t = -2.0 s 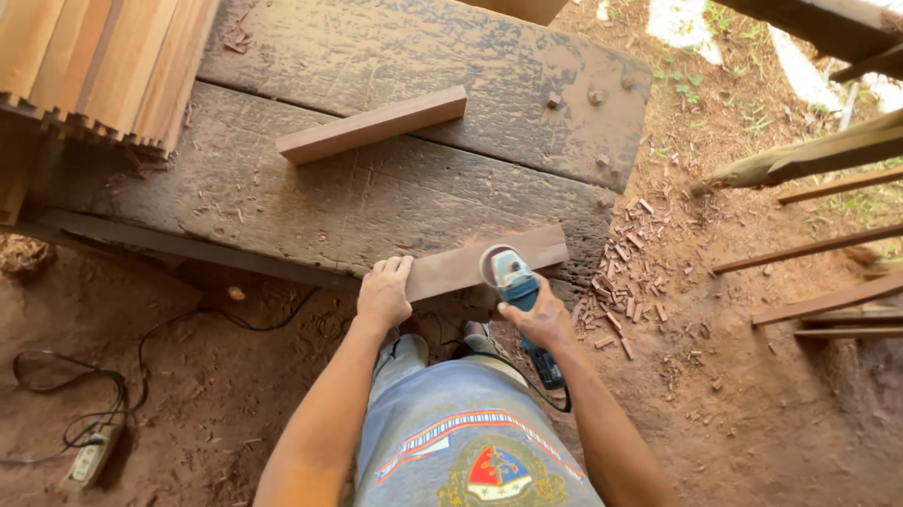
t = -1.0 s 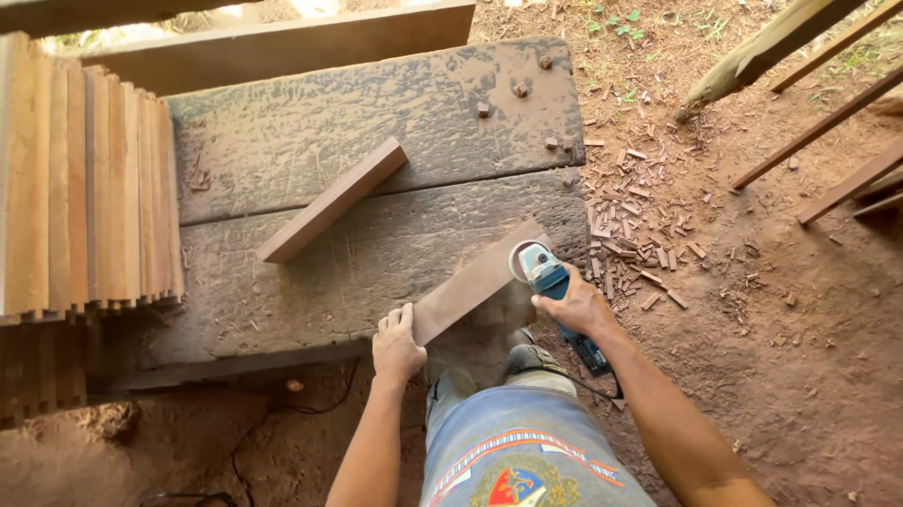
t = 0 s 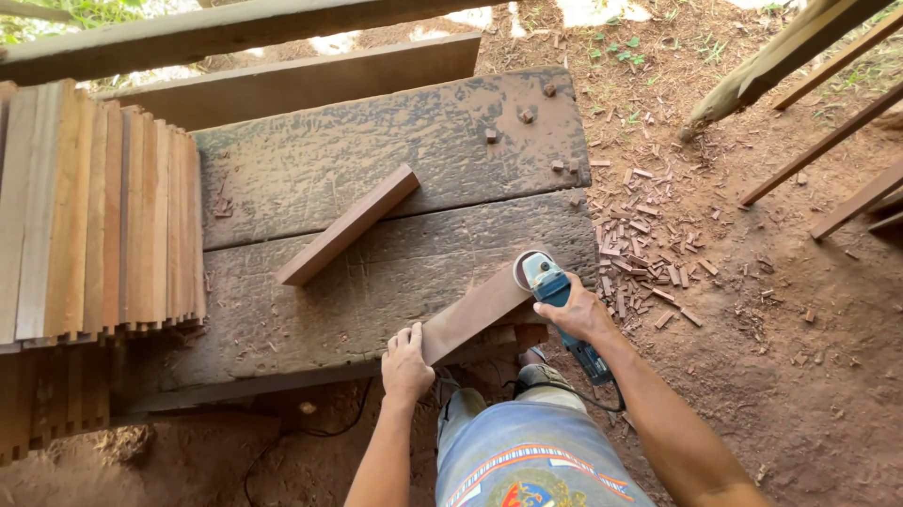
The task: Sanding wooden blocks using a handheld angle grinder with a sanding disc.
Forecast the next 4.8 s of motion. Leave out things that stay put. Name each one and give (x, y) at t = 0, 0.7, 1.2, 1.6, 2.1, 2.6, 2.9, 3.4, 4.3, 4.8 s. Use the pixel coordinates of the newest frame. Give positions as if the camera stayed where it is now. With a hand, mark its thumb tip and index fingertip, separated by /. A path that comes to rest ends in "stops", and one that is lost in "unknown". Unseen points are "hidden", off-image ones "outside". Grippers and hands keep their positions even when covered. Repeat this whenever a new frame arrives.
blue angle grinder: (564, 310) (499, 342) (545, 311) (568, 300) (600, 293) (559, 302) (551, 307) (498, 355) (596, 297) (590, 296)
right hand: (536, 308)/(561, 279) (480, 351)/(494, 313) (520, 314)/(540, 283) (543, 299)/(568, 269) (576, 279)/(598, 265) (535, 299)/(560, 269) (525, 308)/(549, 277) (479, 363)/(494, 324) (572, 288)/(598, 266) (557, 291)/(585, 265)

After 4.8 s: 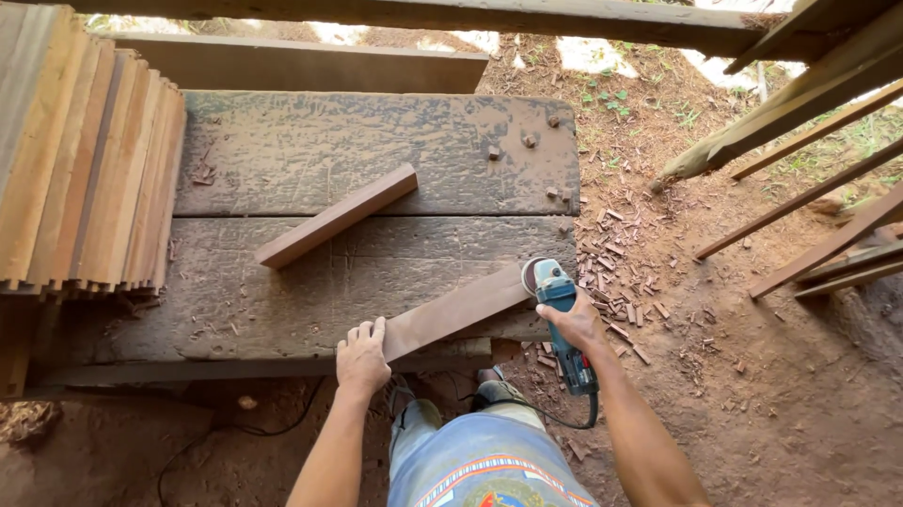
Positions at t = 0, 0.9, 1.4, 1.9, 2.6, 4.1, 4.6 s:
blue angle grinder: (562, 320) (551, 325) (559, 323) (512, 323) (442, 339) (522, 321) (468, 347)
left hand: (371, 359)/(380, 319) (372, 357)/(380, 317) (389, 354)/(389, 312) (389, 352)/(379, 314) (388, 348)/(381, 312) (402, 351)/(391, 310) (405, 350)/(394, 310)
right hand: (533, 311)/(560, 290) (523, 320)/(551, 293) (533, 313)/(560, 295) (481, 319)/(514, 292) (415, 344)/(442, 306) (488, 322)/(517, 298) (438, 355)/(464, 319)

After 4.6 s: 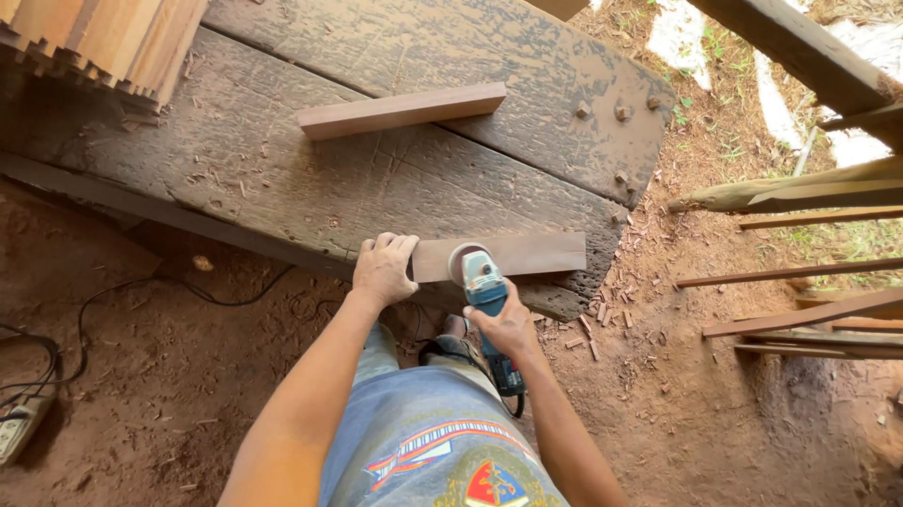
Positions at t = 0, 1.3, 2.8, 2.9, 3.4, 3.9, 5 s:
blue angle grinder: (491, 313) (506, 314) (460, 312) (457, 312) (451, 305) (451, 297) (477, 307)
right hand: (462, 311)/(493, 282) (477, 309)/(515, 284) (428, 310)/(467, 285) (426, 309)/(465, 284) (416, 302)/(454, 279) (419, 292)/(454, 272) (445, 302)/(482, 282)

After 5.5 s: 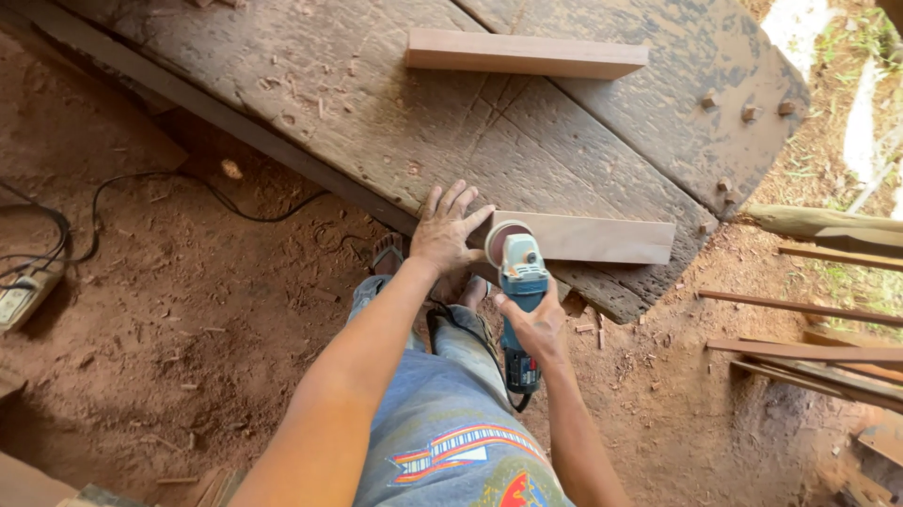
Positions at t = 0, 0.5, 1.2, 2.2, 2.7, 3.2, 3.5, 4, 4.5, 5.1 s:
blue angle grinder: (522, 304) (540, 303) (629, 323) (539, 310) (494, 306) (537, 289) (582, 299) (635, 315) (612, 302) (566, 297)
flat reddish wooden block: (583, 239) (560, 236) (555, 237) (539, 232) (543, 235) (531, 234) (529, 240) (525, 239) (539, 232) (537, 231)
left hand: (488, 258)/(489, 209) (473, 261)/(483, 202) (464, 255)/(480, 205) (438, 255)/(454, 203) (441, 259)/(453, 194) (439, 258)/(449, 204) (437, 257)/(449, 208) (431, 255)/(444, 207) (463, 249)/(483, 200) (463, 246)/(482, 199)
right hand: (492, 297)/(533, 272) (520, 292)/(557, 271) (614, 302)/(639, 291) (524, 297)/(556, 275) (474, 301)/(509, 269) (524, 279)/(555, 256) (570, 285)/(602, 266) (638, 295)/(659, 295) (607, 288)/(634, 275) (556, 289)/(586, 265)

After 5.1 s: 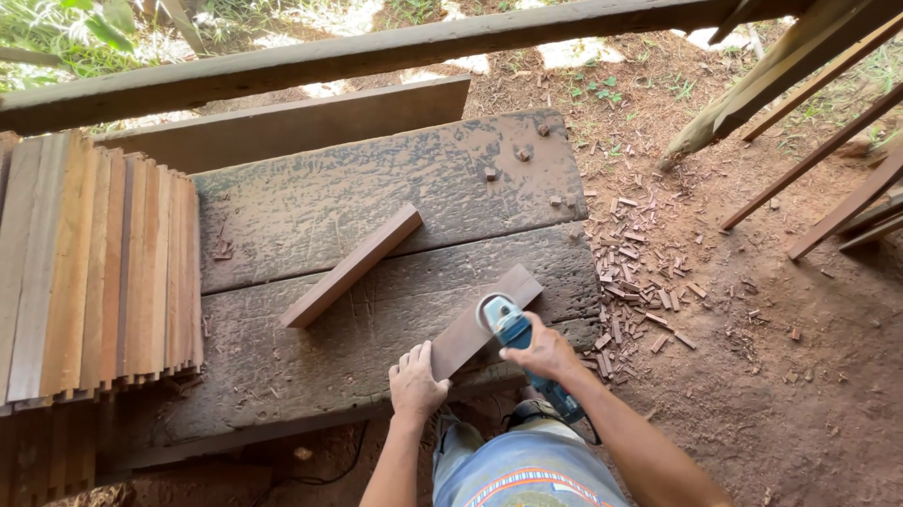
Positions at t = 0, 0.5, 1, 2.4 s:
blue angle grinder: (526, 352) (568, 328) (552, 324) (581, 303)
flat reddish wooden block: (481, 324) (480, 324) (463, 338) (461, 330)
left hand: (444, 381)/(425, 342) (443, 381)/(424, 341) (413, 400)/(399, 360) (414, 400)/(395, 363)
right hand: (507, 355)/(521, 317) (544, 324)/(566, 293) (529, 319)/(551, 292) (563, 290)/(581, 274)

